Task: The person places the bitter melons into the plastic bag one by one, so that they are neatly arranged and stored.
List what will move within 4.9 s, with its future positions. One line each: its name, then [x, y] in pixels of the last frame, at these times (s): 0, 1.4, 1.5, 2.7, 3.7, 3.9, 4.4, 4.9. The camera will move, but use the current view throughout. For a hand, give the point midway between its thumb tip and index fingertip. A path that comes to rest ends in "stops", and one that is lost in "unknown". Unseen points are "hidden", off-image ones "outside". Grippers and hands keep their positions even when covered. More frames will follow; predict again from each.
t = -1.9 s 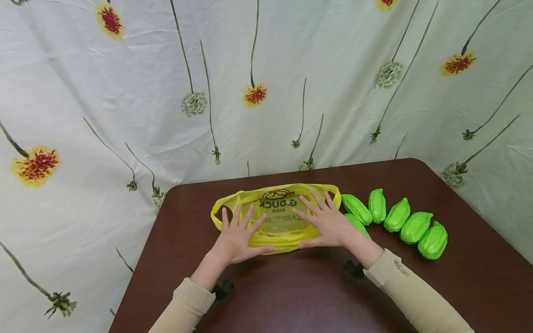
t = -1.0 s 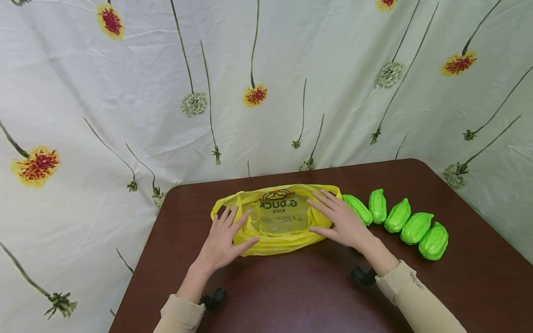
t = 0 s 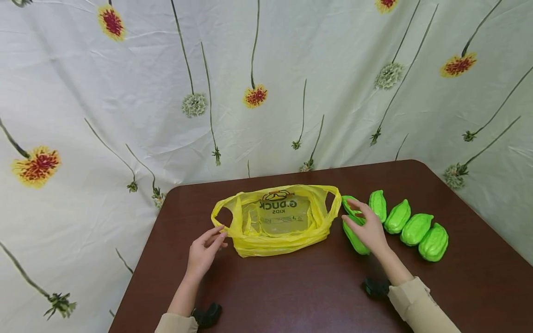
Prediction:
green bitter melon: [356, 235] [356, 234] [356, 234] [356, 220] [347, 197] [340, 195] [316, 196] [296, 202]
right hand: [334, 208] [343, 224] [343, 224] [346, 209] [339, 187] [332, 186] [308, 187] [287, 192]

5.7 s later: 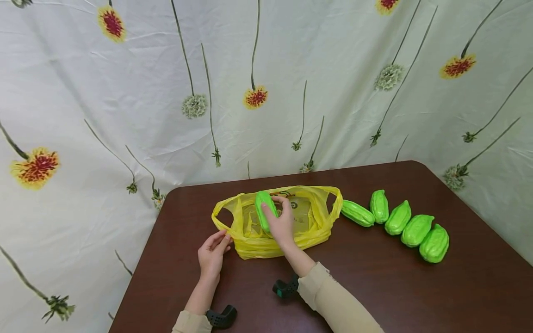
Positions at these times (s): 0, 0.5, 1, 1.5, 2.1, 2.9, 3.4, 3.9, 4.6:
green bitter melon: [266, 212] [255, 215] [252, 218] [249, 223] stops
right hand: [257, 200] [246, 204] [243, 206] [242, 210] [243, 211] [263, 201] [280, 191] [301, 184] [337, 181]

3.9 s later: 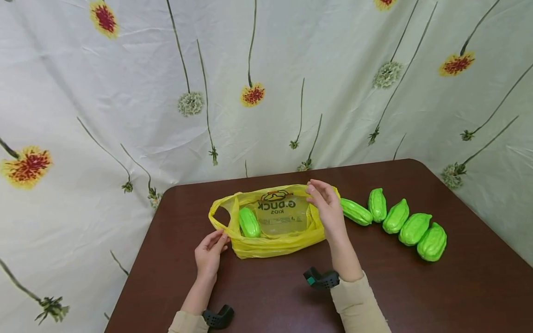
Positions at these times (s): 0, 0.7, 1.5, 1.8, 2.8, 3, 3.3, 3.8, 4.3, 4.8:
green bitter melon: [356, 212] [356, 212] [356, 212] [356, 212] [354, 204] [354, 203] [355, 204] [356, 198] [358, 189] [352, 183]
right hand: [299, 183] [335, 180] [354, 189] [357, 191] [348, 203] [348, 204] [348, 204] [350, 199] [350, 191] [345, 185]

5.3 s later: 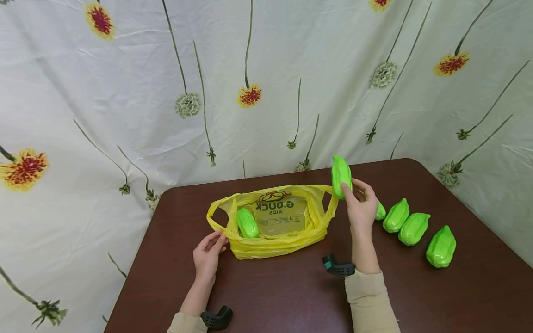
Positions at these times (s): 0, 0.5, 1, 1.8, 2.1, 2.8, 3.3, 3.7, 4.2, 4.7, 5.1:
green bitter melon: [341, 178] [326, 177] [311, 179] [287, 189] [279, 195] [267, 210] [263, 216] [261, 219] [262, 221] stops
right hand: [336, 181] [321, 181] [306, 184] [283, 193] [274, 198] [261, 211] [257, 216] [255, 219] [255, 222] [256, 223] [258, 220]

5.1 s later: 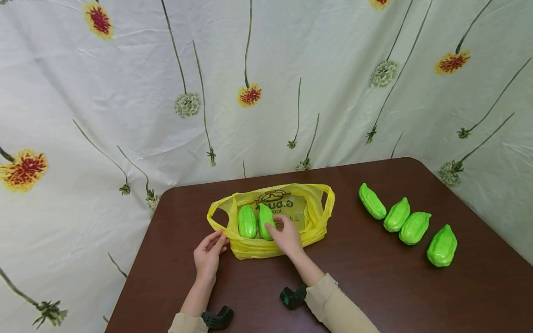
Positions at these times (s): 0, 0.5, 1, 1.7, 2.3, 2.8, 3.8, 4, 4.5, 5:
right hand: [259, 220] [261, 217] [263, 213] [283, 196] [310, 185] [337, 182] [389, 189] [398, 191] [419, 200] [431, 207]

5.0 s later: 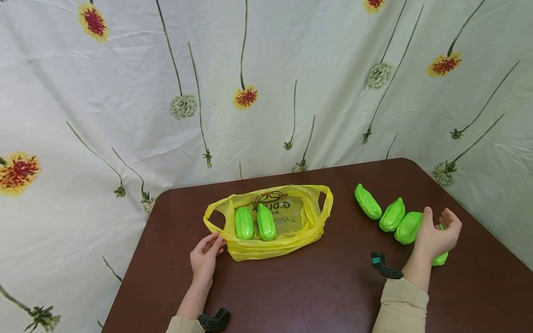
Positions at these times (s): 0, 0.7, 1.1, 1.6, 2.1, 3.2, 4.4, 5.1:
green bitter melon: [439, 250] [439, 250] [441, 242] [436, 238] [426, 225] [377, 197] [317, 196] [295, 204]
right hand: [426, 206] [436, 219] [432, 227] [431, 229] [422, 211] [372, 186] [310, 187] [285, 195]

